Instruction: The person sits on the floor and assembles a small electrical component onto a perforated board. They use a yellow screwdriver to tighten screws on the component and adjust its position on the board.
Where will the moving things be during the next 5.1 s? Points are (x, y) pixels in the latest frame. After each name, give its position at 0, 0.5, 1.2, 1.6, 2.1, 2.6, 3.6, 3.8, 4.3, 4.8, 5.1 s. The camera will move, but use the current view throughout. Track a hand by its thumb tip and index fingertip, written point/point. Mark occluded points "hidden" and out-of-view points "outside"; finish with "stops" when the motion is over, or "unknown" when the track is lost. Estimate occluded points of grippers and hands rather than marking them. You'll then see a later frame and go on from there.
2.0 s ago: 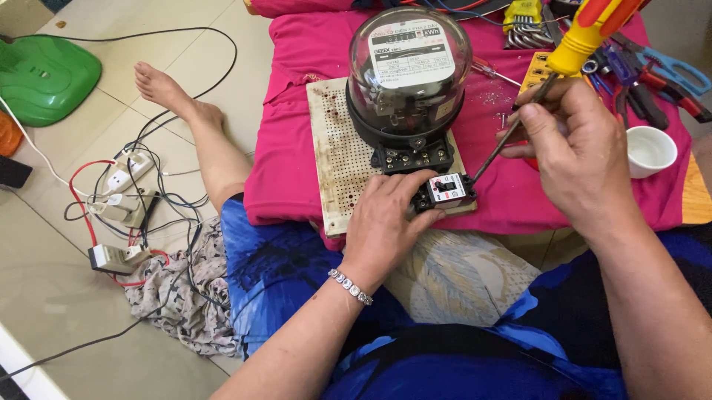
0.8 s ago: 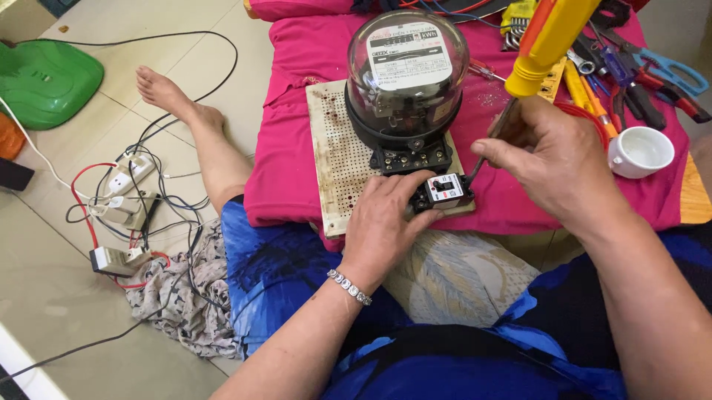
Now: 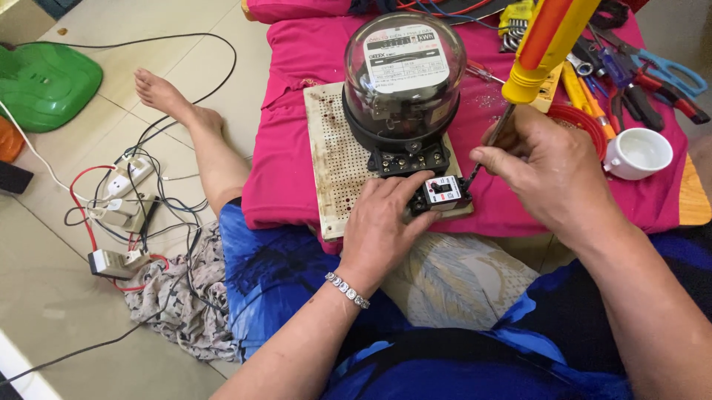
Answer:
yellow and red screwdriver: (530, 71) (534, 64) (530, 73) (533, 72) (525, 76) (509, 75) (498, 78) (510, 74) (501, 77) (505, 70) (501, 66)
left hand: (432, 216)/(427, 173) (433, 216)/(428, 174) (432, 219)/(425, 174) (427, 219)/(418, 183) (429, 220)/(416, 186) stops
right hand: (481, 156)/(491, 148) (482, 145)/(490, 112) (495, 119)/(509, 77) (523, 62)/(531, 13) outside/(515, 0) (512, 30)/outside (489, 49)/outside (478, 51)/outside (464, 69)/outside (467, 91)/outside (476, 84)/(461, 20)

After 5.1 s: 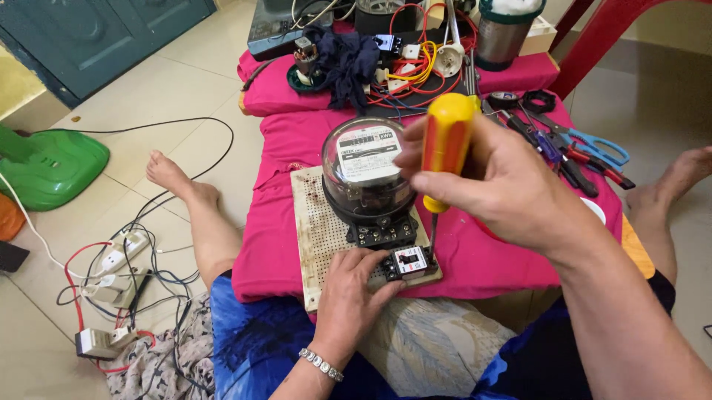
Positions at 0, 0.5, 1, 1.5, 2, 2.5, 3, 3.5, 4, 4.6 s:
yellow and red screwdriver: (441, 172) (443, 174) (455, 172) (462, 173) (455, 173) (446, 169) (453, 175) (474, 161) (486, 159) (460, 260)
small black circuit breaker with white label: (408, 262) (410, 262) (411, 261) (411, 261) (410, 261) (410, 261) (408, 260) (407, 253) (406, 257) (398, 245)
left hand: (399, 286)/(386, 255) (399, 286)/(386, 254) (399, 285)/(388, 255) (399, 284)/(388, 253) (398, 284)/(387, 253) (397, 285)/(386, 253) (397, 284)/(385, 252) (401, 278)/(383, 248) (396, 280)/(383, 250) (397, 271)/(376, 239)
right hand: (423, 185)/(409, 137) (424, 187)/(440, 149) (435, 186)/(454, 142) (439, 184)/(469, 111) (430, 185)/(454, 137) (432, 193)/(446, 145) (447, 197)/(440, 131) (461, 163)/(483, 129) (487, 144)/(499, 102) (464, 257)/(441, 245)

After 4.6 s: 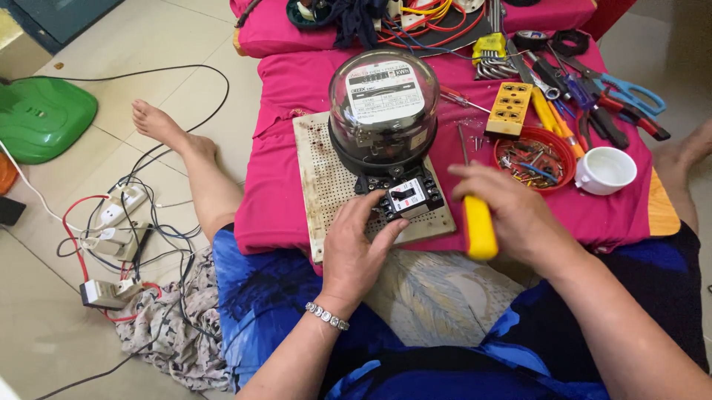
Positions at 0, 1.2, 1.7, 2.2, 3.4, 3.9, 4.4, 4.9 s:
yellow and red screwdriver: (476, 209) (483, 234) (483, 234) (489, 195) (436, 252) (436, 256) (437, 261) (435, 263)
small black circuit breaker with white label: (408, 197) (419, 203) (419, 211) (382, 182) (309, 162) stops
left hand: (407, 224)/(384, 192) (415, 226)/(398, 188) (442, 232)/(422, 188) (413, 198)/(381, 158) (336, 173)/(305, 140) (336, 173)/(303, 141) (340, 171)/(306, 141) (338, 174)/(312, 140)
right hand: (477, 210)/(453, 197) (443, 186)/(435, 191) (447, 199)/(451, 182) (479, 199)/(494, 183) (428, 248)/(418, 239) (432, 249)/(413, 243) (438, 243)/(411, 246) (425, 267)/(410, 244)

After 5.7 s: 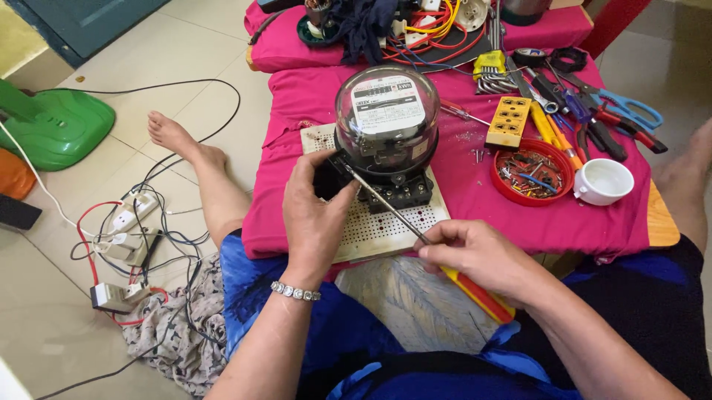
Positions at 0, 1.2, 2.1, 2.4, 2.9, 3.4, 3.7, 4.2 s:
yellow and red screwdriver: (449, 267) (430, 217) (452, 212) (471, 213) (474, 220) (488, 214) (504, 204) (481, 210)
small black circuit breaker with white label: (333, 177) (341, 183) (342, 184) (341, 202) (348, 200) (346, 194) (330, 192) (351, 200)
left hand: (361, 188)/(335, 152) (366, 195)/(341, 162) (359, 194)/(336, 162) (364, 222)/(347, 179) (362, 220)/(354, 180) (364, 204)/(346, 172) (350, 184)/(342, 175) (379, 206)/(343, 178)
right hand: (424, 255)/(418, 251) (413, 220)/(411, 208) (418, 202)/(411, 199) (435, 204)/(433, 199) (437, 209)/(434, 203) (449, 203)/(447, 196) (478, 192)/(473, 187) (465, 169)/(462, 138)

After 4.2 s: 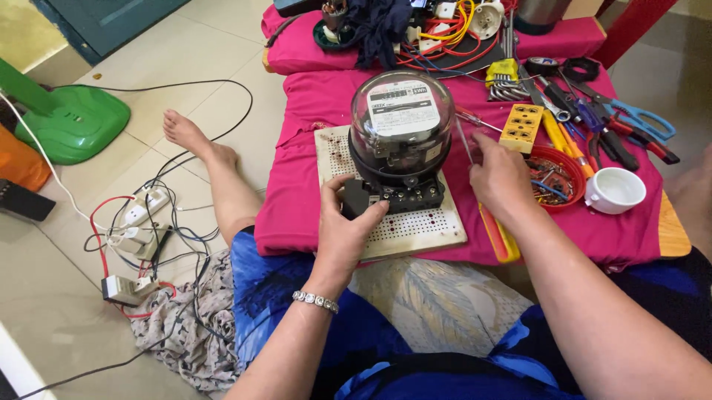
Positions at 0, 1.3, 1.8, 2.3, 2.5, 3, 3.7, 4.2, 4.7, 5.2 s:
small black circuit breaker with white label: (359, 198) (384, 194) (365, 189) (359, 201) (361, 202) (364, 201) (364, 200) (364, 199) (363, 198) (395, 184)
left hand: (388, 204)/(352, 177) (412, 212)/(383, 170) (393, 196)/(361, 166) (376, 203)/(350, 183) (377, 203)/(353, 186) (380, 203)/(356, 184) (381, 203)/(356, 183) (381, 203)/(355, 184) (380, 201)/(356, 180) (408, 200)/(388, 164)
right hand: (473, 170)/(469, 139) (403, 188)/(406, 187) (449, 192)/(451, 185) (563, 189)/(557, 185) (555, 190)/(547, 182) (569, 184)/(551, 182) (549, 193)/(523, 187) (515, 181)/(517, 175) (539, 156)/(529, 152) (433, 174)/(426, 164)

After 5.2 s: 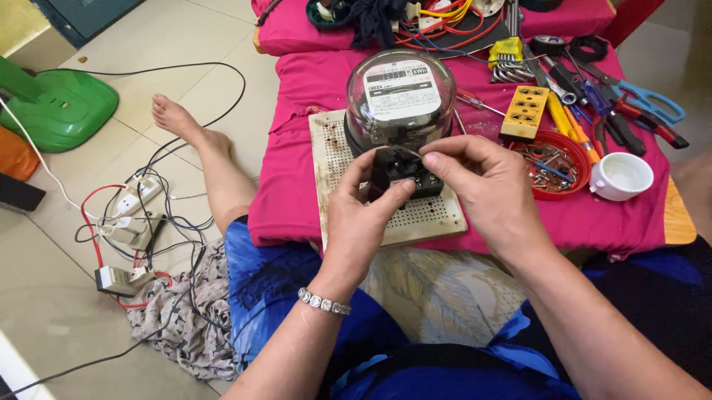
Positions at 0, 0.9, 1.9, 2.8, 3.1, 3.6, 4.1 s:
small black circuit breaker with white label: (394, 173) (405, 182) (410, 193) (440, 210) (439, 211) (438, 207) (430, 208)
left hand: (408, 189)/(387, 153) (435, 200)/(409, 154) (441, 216)/(407, 155) (453, 229)/(445, 187) (449, 229)/(443, 190) (444, 228)/(437, 188) (441, 232)/(430, 191)
right hand: (433, 162)/(426, 152) (426, 171)/(426, 151) (422, 192)/(431, 162) (499, 193)/(500, 186) (500, 193)/(499, 188) (502, 195)/(501, 187) (486, 200)/(481, 188)

